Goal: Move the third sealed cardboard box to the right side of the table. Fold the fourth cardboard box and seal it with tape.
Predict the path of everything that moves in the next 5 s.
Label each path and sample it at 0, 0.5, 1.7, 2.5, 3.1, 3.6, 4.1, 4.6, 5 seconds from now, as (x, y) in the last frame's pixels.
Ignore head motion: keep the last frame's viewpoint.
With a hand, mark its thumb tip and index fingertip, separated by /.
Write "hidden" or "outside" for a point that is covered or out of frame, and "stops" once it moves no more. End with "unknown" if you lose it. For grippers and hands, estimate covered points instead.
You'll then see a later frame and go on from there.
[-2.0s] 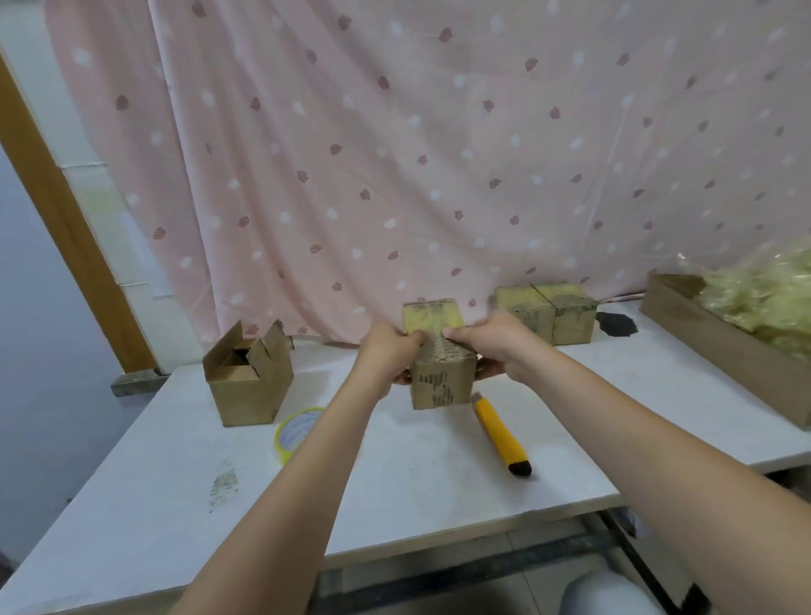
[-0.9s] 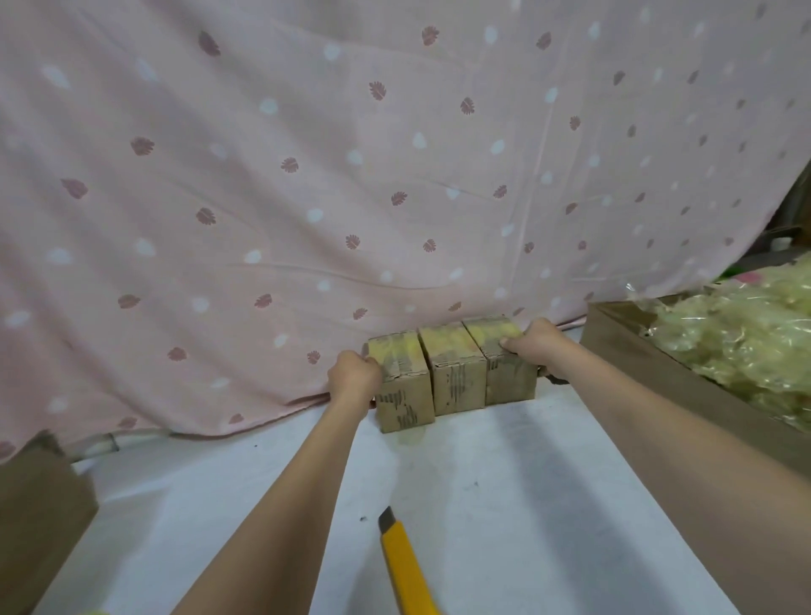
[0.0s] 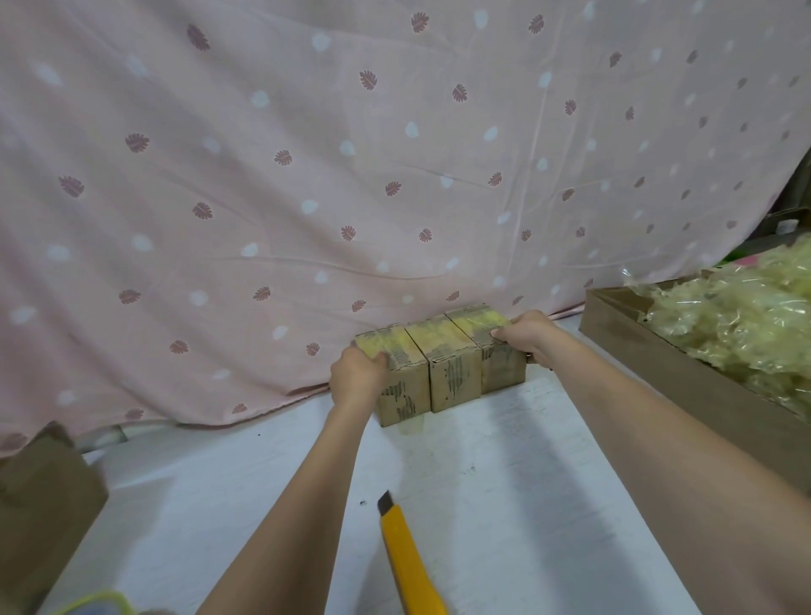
brown cardboard box with flaps: (43, 520) (43, 520) (43, 520) (63, 464) (279, 544) (305, 575) outside outside (302, 606)
left hand: (380, 353)/(359, 361) (376, 346)/(357, 353) outside outside outside/(166, 560) outside/(166, 571) outside/(155, 595) outside outside
right hand: (486, 334)/(506, 331) (498, 330)/(508, 331) outside/(59, 521) (45, 464)/(31, 478) (343, 551)/(326, 532) (410, 546)/(399, 513) (345, 592)/(323, 577) (336, 582)/outside (331, 564)/(331, 530)

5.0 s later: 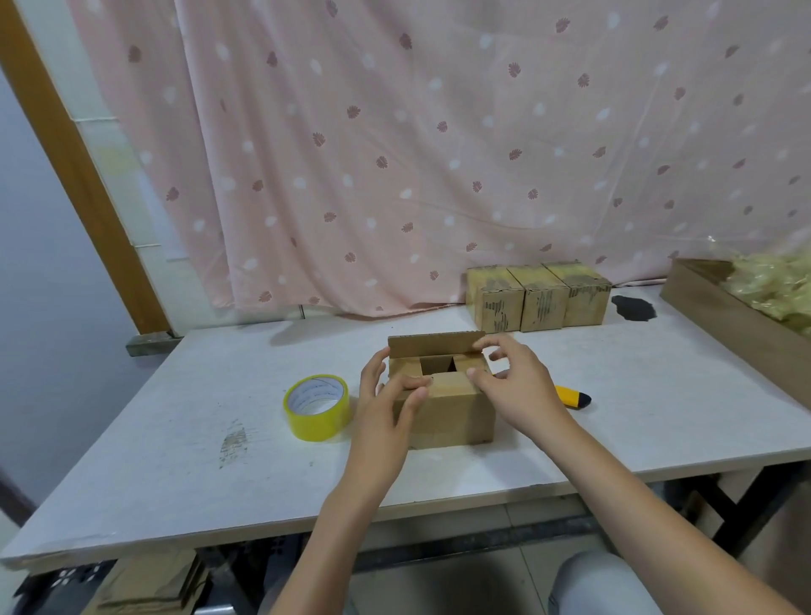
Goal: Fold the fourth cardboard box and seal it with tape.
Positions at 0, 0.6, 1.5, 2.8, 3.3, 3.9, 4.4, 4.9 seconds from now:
roll of yellow tape: (317, 407) (317, 407) (317, 407) (323, 405) (343, 386) (344, 369) (396, 410) (458, 407)
left hand: (422, 386)/(434, 386) (424, 382)/(412, 349) (432, 392)/(425, 358) (307, 423)/(323, 411) (333, 405)/(345, 391) (327, 391)/(340, 376) (366, 402)/(383, 375) (427, 387)/(431, 323)
right hand: (470, 363)/(470, 350) (440, 394)/(430, 365) (433, 385)/(442, 348) (421, 372)/(432, 344) (411, 331)/(412, 317) (389, 333)/(385, 312) (419, 333)/(415, 327) (455, 336)/(445, 328)

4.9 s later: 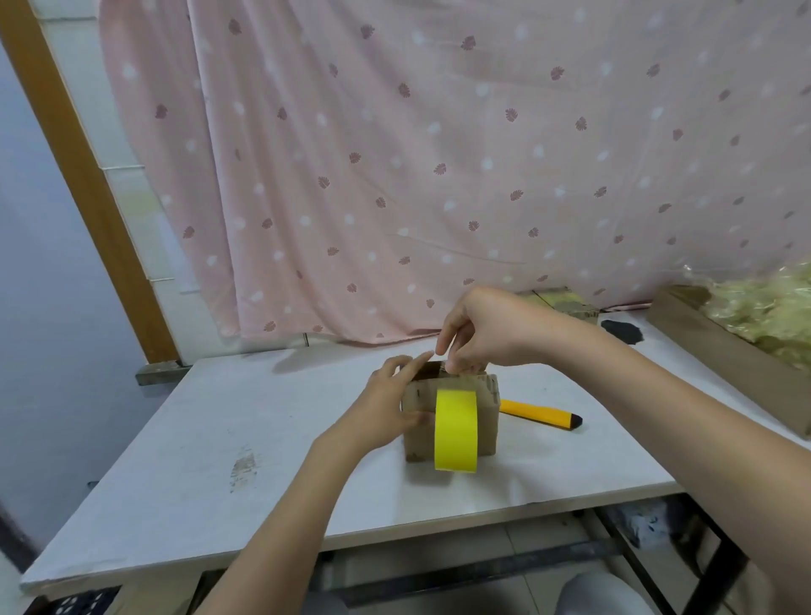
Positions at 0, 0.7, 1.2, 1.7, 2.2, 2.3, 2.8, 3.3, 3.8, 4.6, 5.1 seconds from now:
roll of yellow tape: (456, 430) (405, 417) (394, 388) (393, 393) (384, 399) (371, 408) (379, 414) (381, 424) (383, 435) (376, 438) (383, 425)
left hand: (427, 412)/(430, 351) (404, 378)/(409, 377) (383, 361)/(401, 379) (410, 357)/(364, 390) (394, 359)/(357, 382) (393, 362)/(353, 383) (395, 368)/(363, 386) (403, 380)/(372, 398) (405, 392)/(374, 410) (403, 385)/(364, 411) (404, 376)/(363, 400)
right hand: (452, 364)/(443, 356) (411, 350)/(410, 344) (406, 327)/(405, 319) (441, 338)/(444, 331) (455, 338)/(459, 331) (460, 336)/(466, 322) (459, 338)/(463, 339) (463, 351)/(462, 351) (458, 362)/(461, 357) (448, 358)/(459, 348) (448, 337)/(443, 319)

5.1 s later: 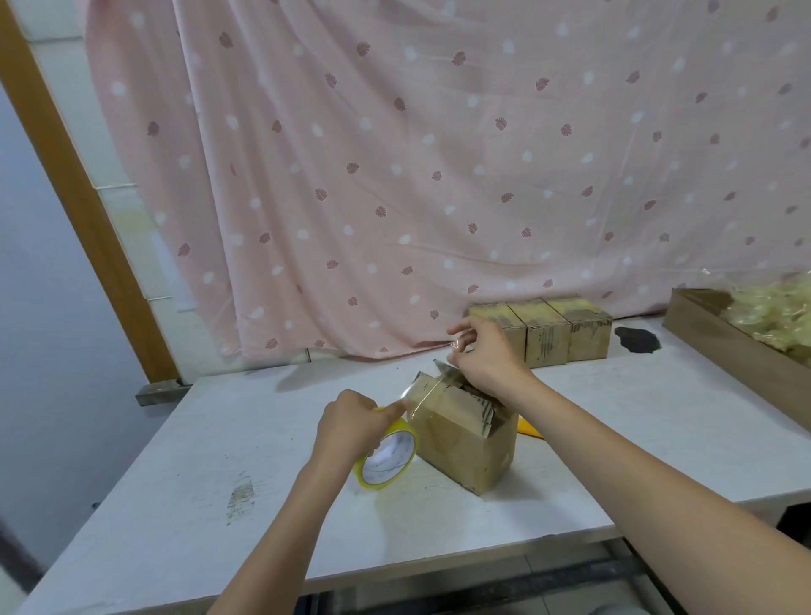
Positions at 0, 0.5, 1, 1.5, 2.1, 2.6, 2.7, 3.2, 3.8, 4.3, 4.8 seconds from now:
brown cardboard box with flaps: (464, 431) (458, 437) (458, 437) (458, 437) (458, 437) (458, 437) (458, 437) (458, 437) (458, 437) (448, 437) (446, 436)
roll of yellow tape: (385, 453) (376, 444) (388, 454) (388, 462) (391, 467) (397, 465) (398, 465) (392, 466) stops
left hand: (407, 396)/(364, 425) (396, 390)/(356, 419) (407, 395)/(370, 421) (410, 409)/(375, 431) (412, 413)/(372, 433) (413, 414)/(368, 431) (413, 414)/(370, 431) (405, 415)/(361, 434) stops
right hand: (454, 354)/(448, 335) (456, 330)/(447, 312) (473, 359)/(472, 338) (470, 367)/(470, 349) (470, 383)/(469, 367) (467, 354)/(460, 335) (459, 346)/(453, 328) (441, 346)/(460, 305) (461, 361)/(470, 357) (467, 362)/(463, 359) (455, 400)/(450, 380)

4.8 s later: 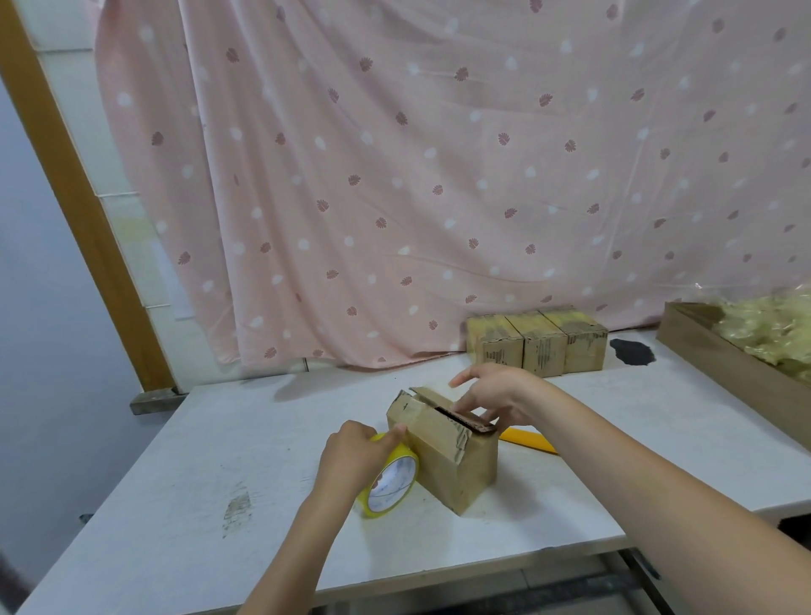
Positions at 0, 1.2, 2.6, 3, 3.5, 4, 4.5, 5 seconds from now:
brown cardboard box with flaps: (446, 448) (448, 448) (454, 451) (458, 452) stops
left hand: (401, 424)/(361, 448) (400, 420)/(409, 377) (377, 434)/(439, 390) (387, 431)/(445, 390) (386, 433)/(445, 390) (394, 433)/(453, 397) (394, 435)/(456, 399) (402, 435)/(447, 391)
right hand: (454, 411)/(449, 391) (454, 397)/(461, 394) (462, 384)/(462, 371) (473, 390)/(471, 386) (465, 376)/(465, 372) (478, 407)/(473, 400) (479, 414)/(481, 415) (455, 395)/(465, 411)

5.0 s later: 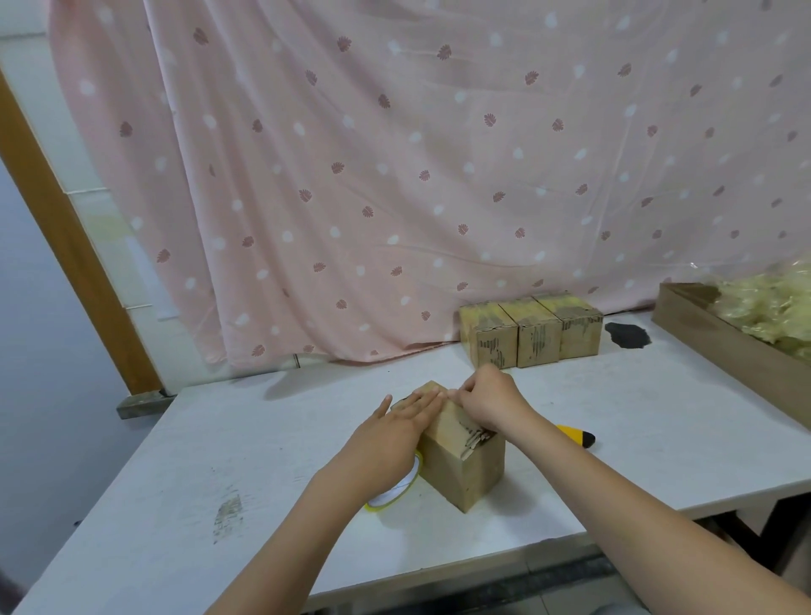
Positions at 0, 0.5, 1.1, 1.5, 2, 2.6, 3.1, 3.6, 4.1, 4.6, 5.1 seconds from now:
roll of yellow tape: (392, 476) (392, 476) (392, 476) (384, 470) (380, 473) (381, 474) (370, 481) (373, 474) (370, 475) stops
yellow utility knife: (565, 434) (565, 434) (565, 434) (565, 434) (565, 434) (565, 434) (565, 434) (565, 434) (521, 438) (423, 417) (386, 463)
left hand: (396, 430)/(441, 383) (418, 439)/(430, 405) (410, 450)/(422, 404) (384, 461)/(403, 426) (371, 471)/(401, 424) (372, 467)/(405, 422) (365, 458)/(398, 420) (361, 451)/(401, 418) (393, 435)/(395, 414) (370, 416)/(393, 427) (389, 421)/(392, 430)
right hand: (449, 387)/(460, 402) (453, 388)/(468, 403) (412, 415)/(413, 410) (415, 447)/(409, 393) (427, 437)/(412, 393) (420, 427)/(428, 391) (428, 434)/(432, 393) (468, 376)/(460, 386) (529, 435)/(524, 423) (453, 384)/(443, 387) (456, 414)/(441, 422)

